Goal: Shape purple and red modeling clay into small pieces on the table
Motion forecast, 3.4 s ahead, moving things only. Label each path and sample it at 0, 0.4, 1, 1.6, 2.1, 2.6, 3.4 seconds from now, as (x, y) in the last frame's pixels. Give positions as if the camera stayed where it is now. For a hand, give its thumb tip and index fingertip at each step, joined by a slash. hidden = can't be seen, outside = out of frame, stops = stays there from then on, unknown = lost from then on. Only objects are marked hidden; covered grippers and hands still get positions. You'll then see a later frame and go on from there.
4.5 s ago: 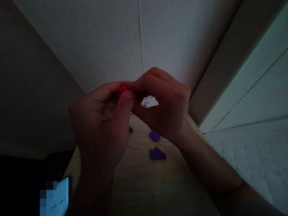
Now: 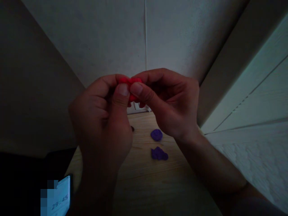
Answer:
red modeling clay lump: (130, 86) (133, 81) (133, 77) (132, 84) (136, 75) (135, 77) (135, 81)
right hand: (125, 85)/(134, 84) (135, 80)/(139, 77) (131, 80)/(134, 69) (126, 105)/(124, 77) (130, 89)/(133, 73) (132, 78)/(137, 77) (129, 87)/(135, 84)

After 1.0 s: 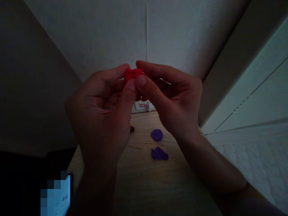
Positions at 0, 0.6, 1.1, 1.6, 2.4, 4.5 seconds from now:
red modeling clay lump: (134, 76) (134, 82) (137, 74) (136, 75) (136, 80) (132, 87)
left hand: (140, 80)/(137, 67) (127, 77)/(134, 74) (129, 79)/(143, 76) (137, 77)/(148, 77) (135, 84)/(144, 77) (131, 86)/(134, 74)
right hand: (132, 79)/(136, 68) (127, 104)/(126, 75) (131, 87)/(134, 72) (133, 77)/(138, 76) (131, 86)/(137, 83) (134, 81)/(135, 93)

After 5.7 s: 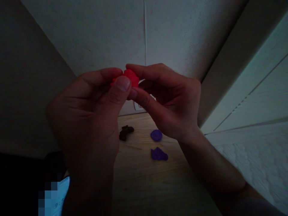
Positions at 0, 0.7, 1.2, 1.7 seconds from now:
red modeling clay lump: (129, 80) (131, 82) (130, 89) (132, 80)
left hand: (129, 81)/(127, 72) (129, 78)/(132, 79) (129, 83)/(134, 83) (128, 73)/(132, 72)
right hand: (129, 98)/(123, 72) (130, 89)/(125, 83) (128, 85)/(127, 88) (132, 82)/(126, 74)

